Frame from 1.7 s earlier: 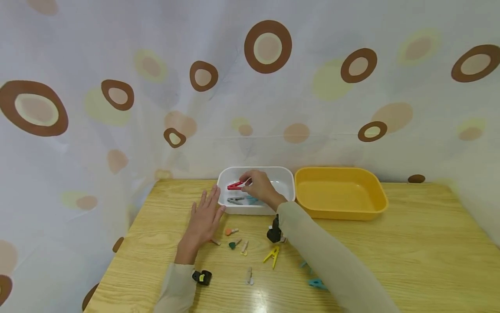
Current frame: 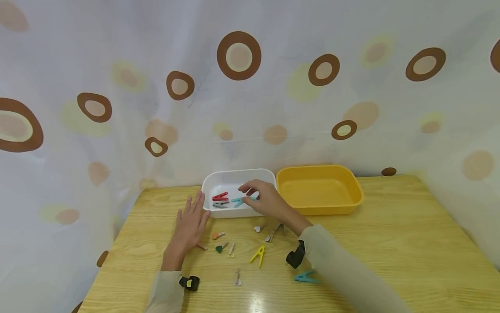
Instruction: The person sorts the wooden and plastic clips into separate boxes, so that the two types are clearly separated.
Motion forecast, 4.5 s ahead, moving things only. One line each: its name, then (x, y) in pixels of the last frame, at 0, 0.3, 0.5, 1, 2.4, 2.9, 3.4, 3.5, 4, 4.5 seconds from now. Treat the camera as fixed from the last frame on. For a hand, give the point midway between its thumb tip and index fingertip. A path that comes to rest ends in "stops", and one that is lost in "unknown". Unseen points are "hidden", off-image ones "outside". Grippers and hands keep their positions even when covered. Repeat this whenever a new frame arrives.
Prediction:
light blue plastic clip: hidden (295, 257) (295, 257) (295, 257) (295, 258) (293, 254) (284, 242) (281, 237) (264, 219) (250, 202)
right hand: (246, 194) (258, 203) (266, 209) (284, 226) (302, 251) (299, 248) (290, 236) (288, 233) (272, 215) (259, 200)

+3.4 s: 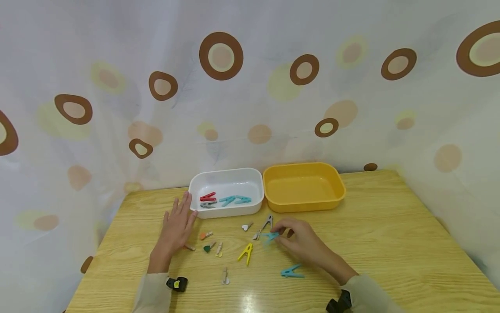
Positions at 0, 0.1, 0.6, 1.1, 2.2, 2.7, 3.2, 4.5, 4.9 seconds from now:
light blue plastic clip: (270, 238) (267, 234) (250, 216) (237, 200) (214, 184) (210, 183) (209, 199) stops
right hand: (277, 233) (274, 230) (259, 213) (246, 199) (224, 182) (221, 182) (221, 194) (230, 192) (238, 199)

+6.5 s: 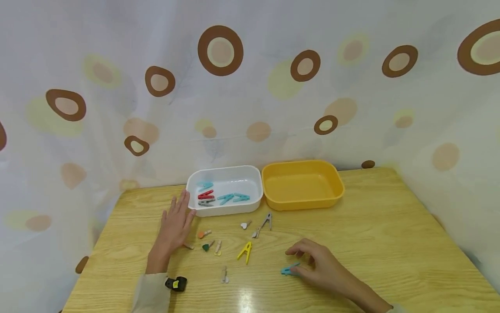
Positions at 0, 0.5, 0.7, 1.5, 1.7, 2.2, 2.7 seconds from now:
light blue plastic clip: (290, 270) (292, 271) (291, 271) (274, 242) (266, 231) (250, 213) (238, 195)
right hand: (291, 258) (301, 266) (301, 267) (285, 238) (278, 228) (262, 210) (246, 194)

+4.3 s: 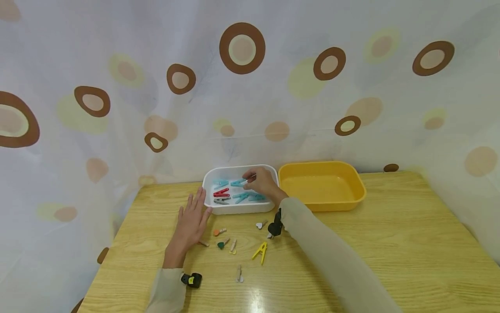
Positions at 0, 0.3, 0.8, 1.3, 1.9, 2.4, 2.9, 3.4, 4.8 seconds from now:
yellow plastic clip: (261, 251) (261, 251) (261, 251) (261, 251) (261, 251) (260, 252) (259, 254) (259, 254) (265, 223)
right hand: (249, 181) (249, 181) (254, 182) (265, 191) (271, 225) (268, 244) (267, 250) (267, 250) (275, 221)

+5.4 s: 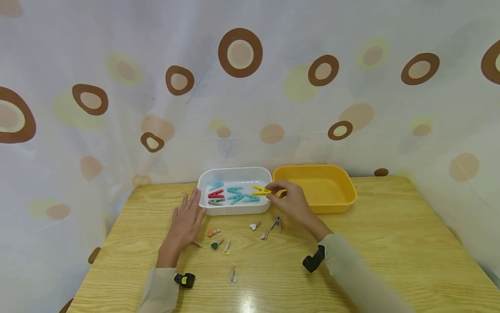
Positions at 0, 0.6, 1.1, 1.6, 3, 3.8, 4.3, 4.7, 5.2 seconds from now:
yellow plastic clip: (262, 191) (256, 184) (256, 181) (257, 192) stops
right hand: (271, 191) (265, 183) (265, 181) (264, 181) (281, 206) (283, 219) (283, 227) stops

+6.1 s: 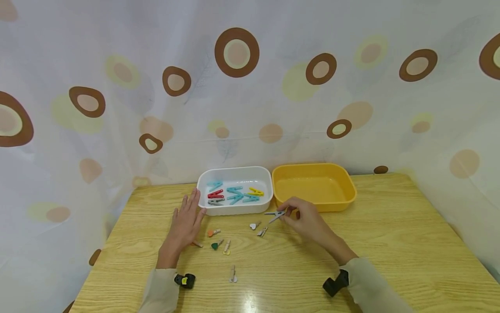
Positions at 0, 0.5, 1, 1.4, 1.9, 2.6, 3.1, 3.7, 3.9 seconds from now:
gray plastic clip: (276, 215) (272, 199) (267, 189) (263, 182) (261, 179) (259, 176) (257, 176) (252, 184) (252, 184)
right hand: (283, 212) (280, 197) (276, 188) (271, 182) (269, 178) (266, 176) (263, 176) (267, 174) (271, 174)

